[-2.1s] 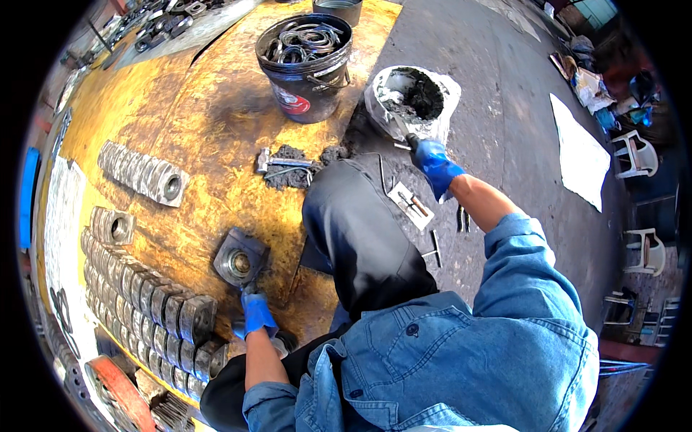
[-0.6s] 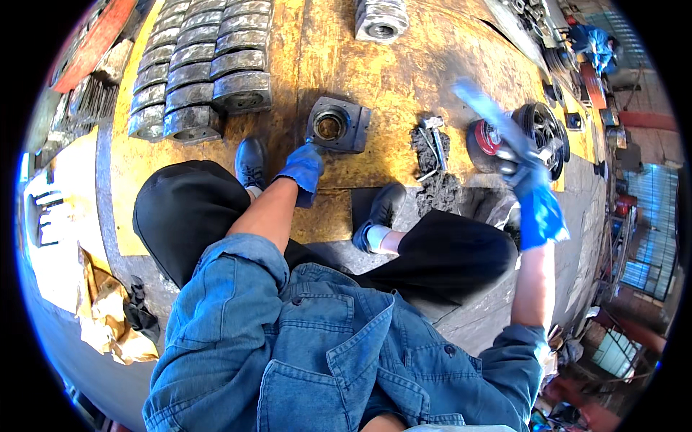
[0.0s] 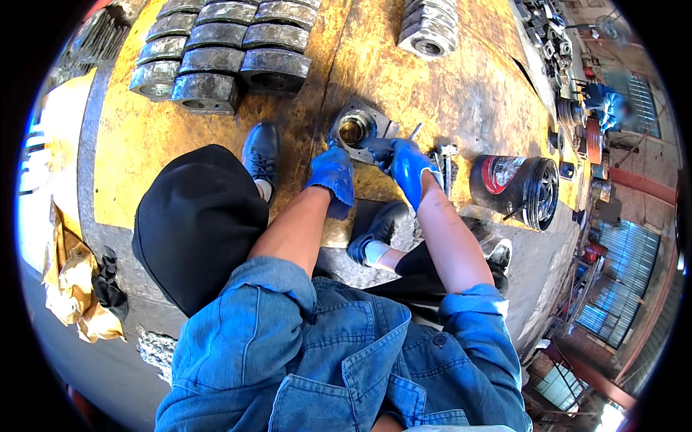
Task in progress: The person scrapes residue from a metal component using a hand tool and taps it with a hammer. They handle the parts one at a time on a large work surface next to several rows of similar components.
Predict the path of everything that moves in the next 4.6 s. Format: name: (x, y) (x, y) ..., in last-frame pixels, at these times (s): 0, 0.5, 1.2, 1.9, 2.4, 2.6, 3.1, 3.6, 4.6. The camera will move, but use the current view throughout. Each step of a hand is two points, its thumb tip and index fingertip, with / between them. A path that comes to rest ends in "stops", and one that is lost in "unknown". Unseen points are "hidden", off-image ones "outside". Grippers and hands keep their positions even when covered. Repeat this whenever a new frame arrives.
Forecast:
flat steel scraper with T-handle: (376, 146) (374, 136) (374, 128) (352, 126) (374, 126) (376, 130) (372, 148) (366, 148) (495, 279)
left hand: (343, 165)/(342, 159) (341, 159)/(341, 154) (345, 156)/(340, 154) (341, 157)/(338, 155) (338, 161)/(338, 155) (339, 162)/(340, 156) (334, 170)/(337, 162) (325, 168)/(331, 157) (317, 154)/(322, 152)
right hand: (391, 140)/(377, 142) (385, 129)/(375, 134) (373, 114)/(370, 118) (360, 135)/(356, 133) (382, 130)/(385, 129) (381, 133)/(384, 136) (374, 153)/(364, 152) (371, 157)/(366, 154) (486, 283)/(483, 281)

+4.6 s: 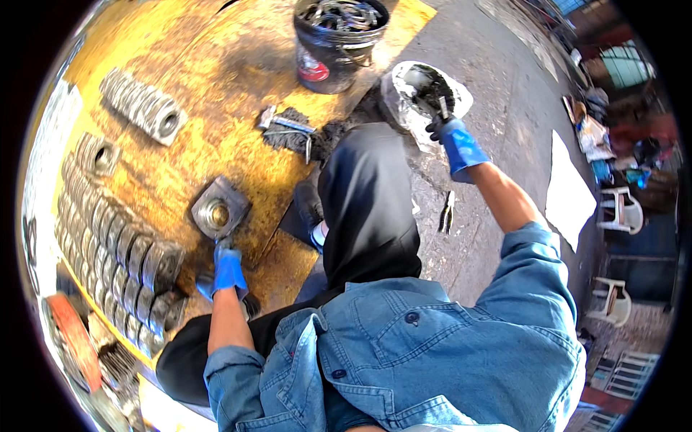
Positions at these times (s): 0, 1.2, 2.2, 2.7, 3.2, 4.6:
flat steel scraper with T-handle: (436, 105) (452, 153) (253, 215) (252, 199) (259, 187) (249, 174)
right hand: (434, 118)/(431, 120) (465, 163)/(457, 158) (258, 214)/(251, 206) (257, 202)/(254, 197) (271, 188)/(262, 186) (261, 167)/(254, 169)

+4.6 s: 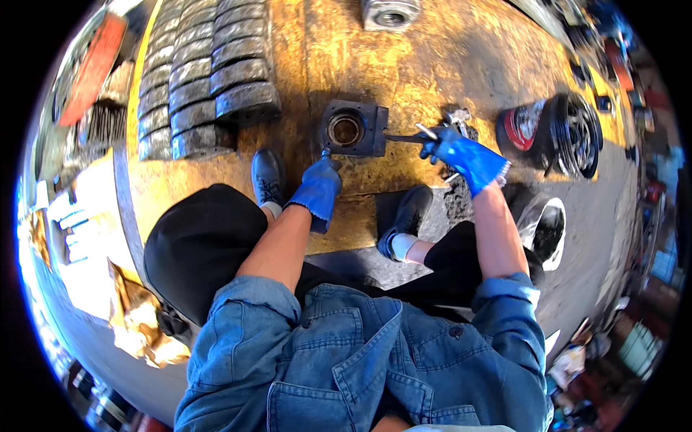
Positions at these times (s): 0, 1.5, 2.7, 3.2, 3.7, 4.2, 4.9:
flat steel scraper with T-handle: (411, 138) (352, 129) (333, 131) (348, 134) (400, 153) (394, 158) (432, 154)
left hand: (333, 175)/(337, 167) (340, 163)/(337, 165) (343, 162)/(339, 162) (343, 164)/(343, 166) (318, 140)/(319, 129) (287, 53)/(285, 36) (287, 37)/(306, 10)
right hand: (429, 148)/(418, 140) (361, 128)/(364, 136) (348, 130)/(344, 129) (359, 134)/(357, 147) (413, 154)/(405, 162) (409, 159)/(400, 162) (435, 164)/(432, 166)

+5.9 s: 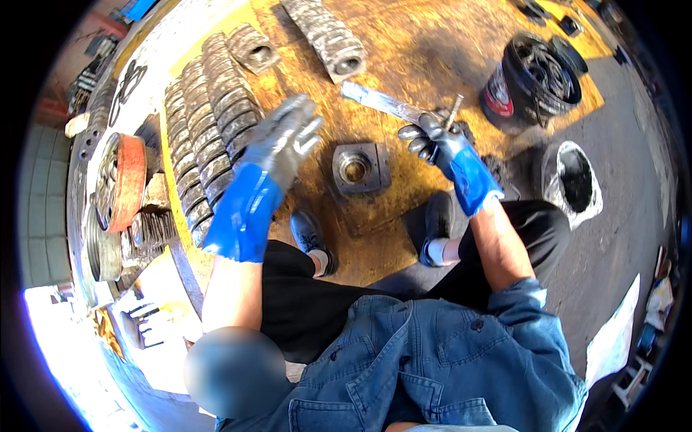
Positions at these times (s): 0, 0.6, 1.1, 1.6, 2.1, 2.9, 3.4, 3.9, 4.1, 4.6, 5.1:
flat steel scraper with T-handle: (393, 107) (309, 104) (338, 97) (361, 80) (368, 136) (362, 123) (398, 112) (359, 134) (389, 102) (375, 138) (394, 108)
left hand: (295, 111)/(302, 98) (363, 119)/(382, 109) (236, 69)/(265, 45) (294, 81)/(282, 48) (356, 158)/(346, 69) (310, 98)/(257, 56) (331, 108)/(285, 53) (311, 122)/(300, 85) (309, 132)/(314, 97) (304, 126)/(310, 105) (346, 138)/(348, 118)
right hand: (422, 117)/(409, 122) (391, 120)/(361, 134) (420, 123)/(400, 134) (422, 128)/(394, 100) (423, 160)/(402, 135) (412, 151)/(400, 141) (429, 145)/(415, 121) (409, 171)/(392, 146) (431, 152)/(414, 119) (430, 173)/(406, 145) (439, 155)/(420, 121)

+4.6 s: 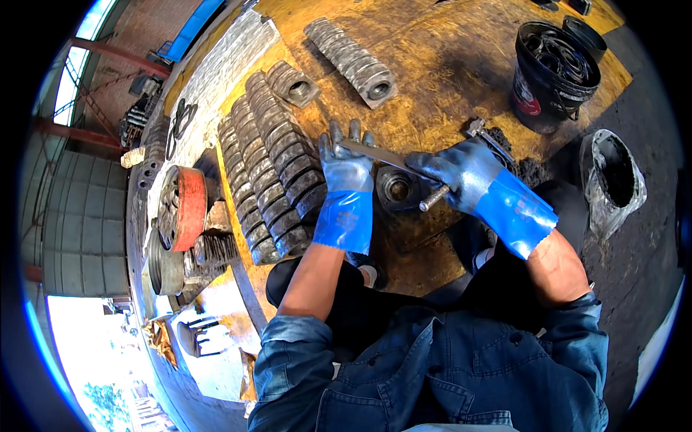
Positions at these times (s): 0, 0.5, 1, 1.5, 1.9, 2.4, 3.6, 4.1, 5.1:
flat steel scraper with T-handle: (387, 158) (400, 129) (410, 131) (411, 112) (383, 162) (399, 133) (546, 42) (630, 203) (620, 235)
left hand: (341, 152)/(344, 133) (377, 160)/(377, 141) (381, 160)/(389, 144) (297, 146)/(298, 112) (294, 148)/(292, 118) (305, 145)/(297, 116) (310, 132)/(317, 121) (294, 150)/(306, 144) (331, 158)/(340, 155)
right hand: (443, 182)/(414, 160) (450, 165)/(424, 136) (456, 157)/(430, 133) (451, 138)/(440, 123) (429, 179)/(408, 162) (434, 161)/(425, 145) (579, 82)/(561, 75) (632, 223)/(627, 212) (618, 257)/(612, 248)

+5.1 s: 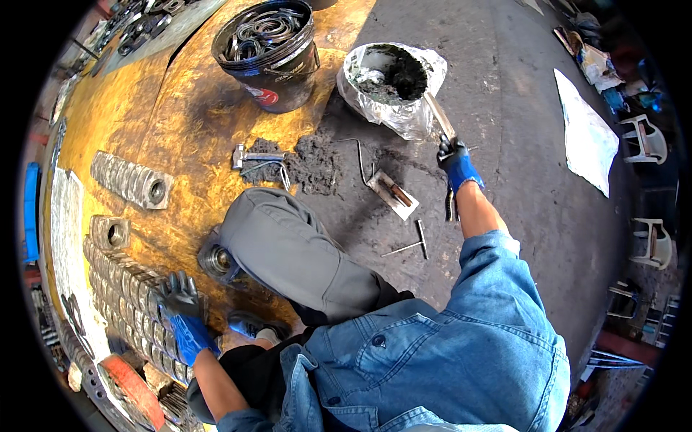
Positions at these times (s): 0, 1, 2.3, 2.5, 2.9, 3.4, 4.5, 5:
square metal bearing housing: (218, 258) (218, 258) (218, 258) (220, 256) (229, 251) (228, 255) (173, 314) (173, 314)
flat steel scraper with T-handle: (440, 117) (314, 153) (309, 132) (234, 144) (220, 182) (203, 195) (212, 193) (219, 185)
left hand: (153, 291)/(160, 279) (167, 312)/(171, 297) (207, 286)/(207, 290) (221, 267)/(216, 279) (237, 263)/(233, 267) (223, 271)/(224, 271) (151, 292)/(139, 296) (151, 291)/(140, 296)
right hand: (454, 135)/(441, 134) (328, 164)/(325, 165) (337, 135)/(334, 143) (253, 136)/(254, 138) (229, 175)/(228, 173) (209, 189)/(212, 188) (215, 189)/(220, 186) (223, 185)/(227, 181)

